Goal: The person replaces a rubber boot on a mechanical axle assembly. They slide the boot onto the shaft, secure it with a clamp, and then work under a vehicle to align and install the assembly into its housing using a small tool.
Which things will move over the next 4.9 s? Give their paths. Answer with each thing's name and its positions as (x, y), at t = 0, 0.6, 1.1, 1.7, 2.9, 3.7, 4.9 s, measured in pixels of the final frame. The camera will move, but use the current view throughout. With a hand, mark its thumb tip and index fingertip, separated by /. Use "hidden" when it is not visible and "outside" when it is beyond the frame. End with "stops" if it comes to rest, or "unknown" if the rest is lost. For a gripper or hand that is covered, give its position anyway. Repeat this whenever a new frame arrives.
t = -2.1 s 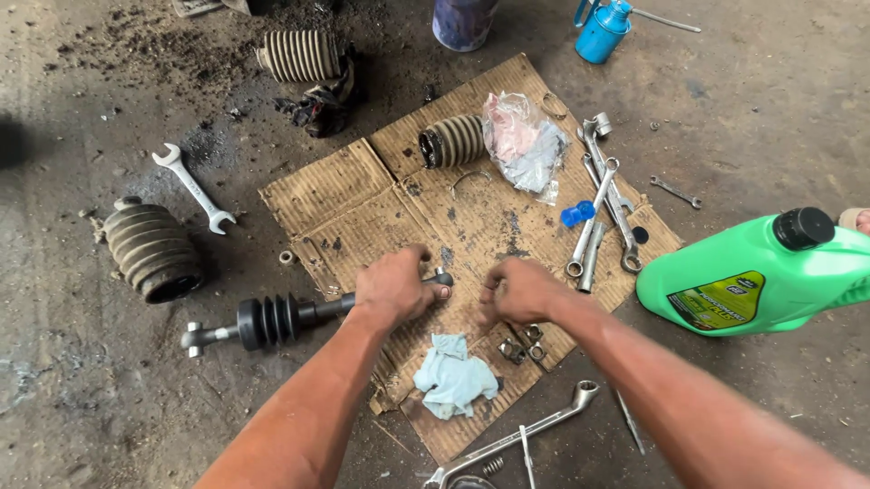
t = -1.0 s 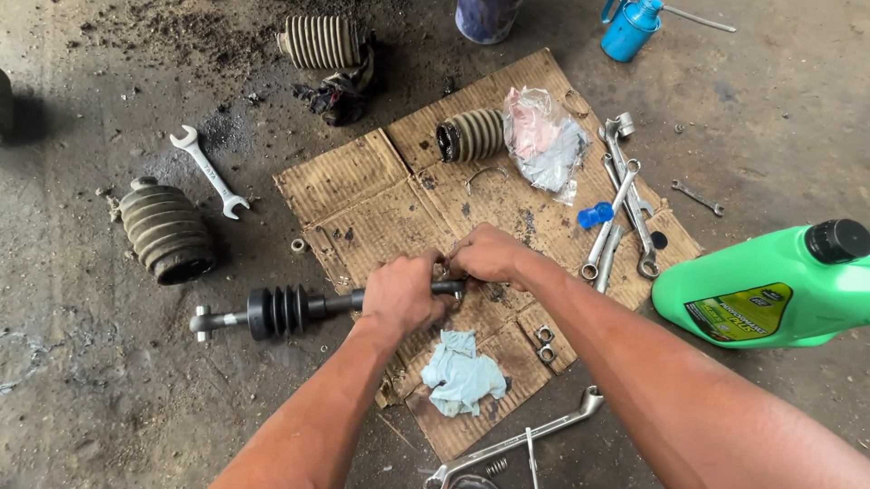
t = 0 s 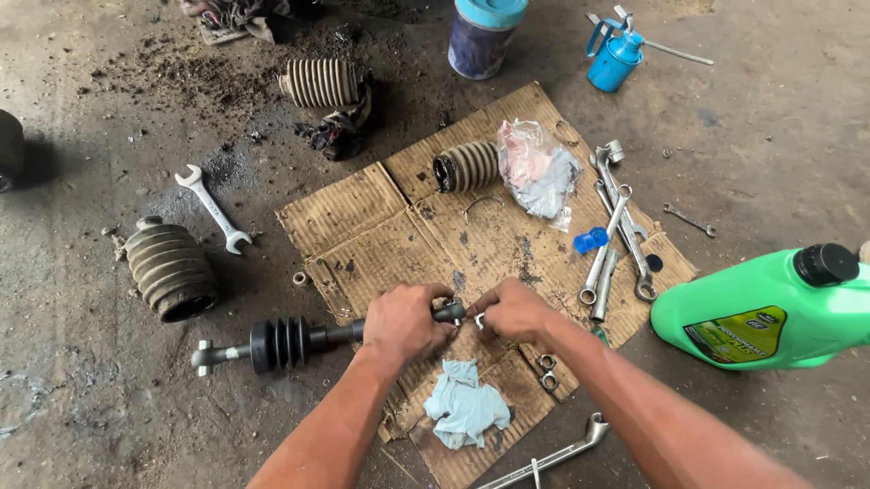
axle shaft with black rubber boots: (329, 336) (332, 335) (331, 336) (331, 328) (341, 334) (310, 328) (308, 324)
small metal slider block: (480, 321) (468, 322) (458, 323) (445, 323) stops
small metal slider block: (546, 361) hidden hidden (542, 355) hidden (190, 328) (188, 329)
small metal slider block: (549, 382) hidden hidden hidden hidden (191, 362) (182, 352)
left hand: (449, 330)/(450, 295) (444, 324)/(450, 298) (436, 331)/(449, 298) (448, 323)/(453, 293) (165, 379)/(171, 356) (193, 372)/(182, 365) (183, 347)/(187, 351)
right hand: (483, 335)/(468, 315) (454, 332)/(469, 295) (464, 323)/(474, 297) (539, 374)/(546, 341) (264, 291)/(258, 290) (196, 326)/(183, 322) (197, 328)/(197, 321)

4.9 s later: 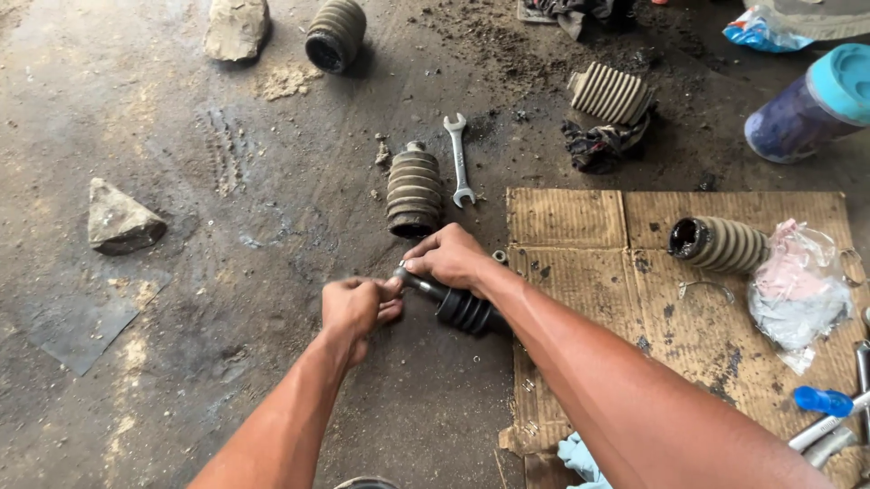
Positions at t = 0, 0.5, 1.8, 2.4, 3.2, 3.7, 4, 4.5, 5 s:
axle shaft with black rubber boots: (476, 314) (477, 321) (532, 351) (597, 378) stops
small metal slider block: (404, 265) (403, 274) hidden (375, 284) stops
small metal slider block: (396, 283) (396, 288) hidden (371, 301) stops
left hand: (395, 278)/(394, 282) (403, 289)/(387, 282) (381, 293)/(407, 259) (547, 257)/(544, 218) (565, 207)/(555, 185) (614, 219)/(613, 199) (644, 232)/(639, 209) (605, 232)/(601, 210) (601, 234)/(587, 212)
right hand: (410, 268)/(409, 261) (407, 275)/(410, 268) (541, 287)/(541, 285) (675, 342)/(671, 325) (749, 357)/(727, 341) outside outside/(816, 479) outside outside

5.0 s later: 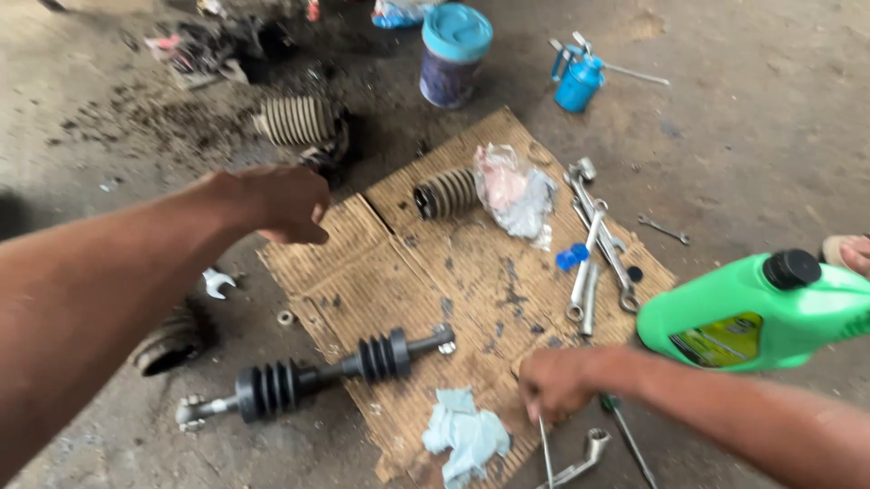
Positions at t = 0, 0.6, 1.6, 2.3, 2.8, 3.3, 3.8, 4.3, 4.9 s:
green-handled screwdriver: (546, 455) (396, 191) outside outside outside outside outside outside outside
left hand: (329, 240)/(315, 227) (384, 172)/(388, 184) outside outside outside outside outside outside outside
right hand: (541, 420)/(542, 418) (366, 79)/(380, 100) outside outside outside outside outside outside outside

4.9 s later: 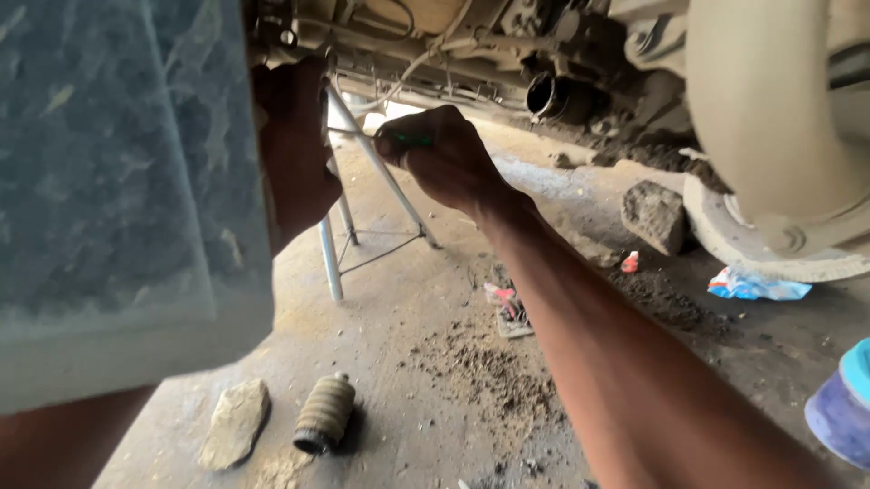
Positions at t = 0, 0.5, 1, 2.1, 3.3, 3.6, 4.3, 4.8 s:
green-handled screwdriver: (378, 137) (375, 138) (372, 143) (440, 230) (484, 99) (548, 106) (558, 93) (552, 112)
left hand: (294, 142)/(310, 64) (311, 149)/(326, 80) (301, 144)/(305, 75) (319, 164)/(297, 119) (472, 103)/(466, 97) (528, 111)/(514, 112) (536, 75)/(521, 59) (536, 110)/(512, 96)
right hand: (387, 149)/(375, 155) (381, 143)/(374, 149) (381, 141)/(369, 160) (440, 259)/(428, 279) (561, 285)/(561, 295) (577, 267)/(581, 281) (595, 261)/(600, 279) (574, 141)/(590, 102)

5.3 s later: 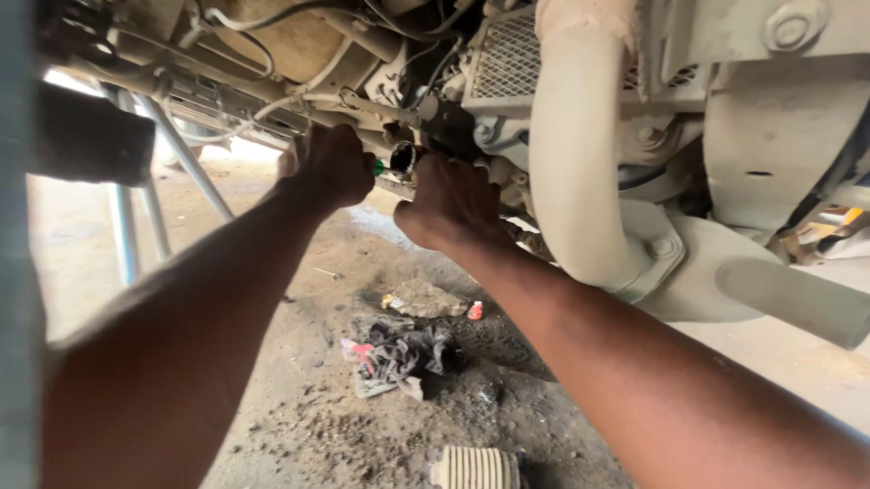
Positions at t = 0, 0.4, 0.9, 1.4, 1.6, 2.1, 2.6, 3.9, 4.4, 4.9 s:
green-handled screwdriver: (379, 167) (394, 190) (406, 200) (404, 205) (382, 171) (390, 179) (417, 172) (380, 165) (399, 173) (392, 179)
left hand: (369, 159)/(346, 155) (394, 197)/(379, 216) (409, 202)/(408, 237) (401, 215)/(404, 240) (369, 176)/(344, 182) (372, 177)/(361, 184) (398, 187)/(379, 164) (359, 177)/(368, 165) (384, 191)/(383, 177) (387, 149)/(395, 141)
right hand: (416, 214)/(428, 191) (438, 225)/(461, 208) (450, 215)/(457, 216) (456, 219)/(459, 212) (454, 243)/(464, 222) (450, 239)/(465, 192) (451, 249)/(471, 191) (449, 243)/(471, 174) (445, 251)/(468, 190) (446, 244)/(468, 184)

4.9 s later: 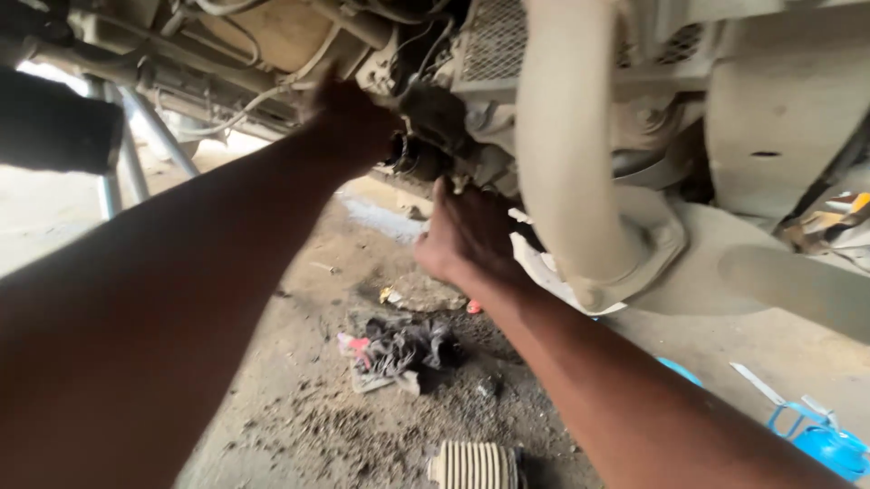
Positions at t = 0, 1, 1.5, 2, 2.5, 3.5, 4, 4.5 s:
green-handled screwdriver: (375, 174) (359, 188) (369, 154) (369, 168) stops
left hand: (368, 143)/(377, 135) (353, 234)/(357, 192) (341, 163)/(332, 168) (352, 184)/(366, 164) (375, 177)/(377, 170) (349, 188)/(370, 165) (361, 182)/(362, 174) (350, 181)/(365, 168)
right hand: (431, 238)/(452, 177) (436, 246)/(443, 185) (435, 241)/(450, 186) (438, 255)/(452, 178) (433, 241)/(443, 179) (440, 247)/(449, 180) (445, 253)/(449, 179) (434, 250)/(440, 191)

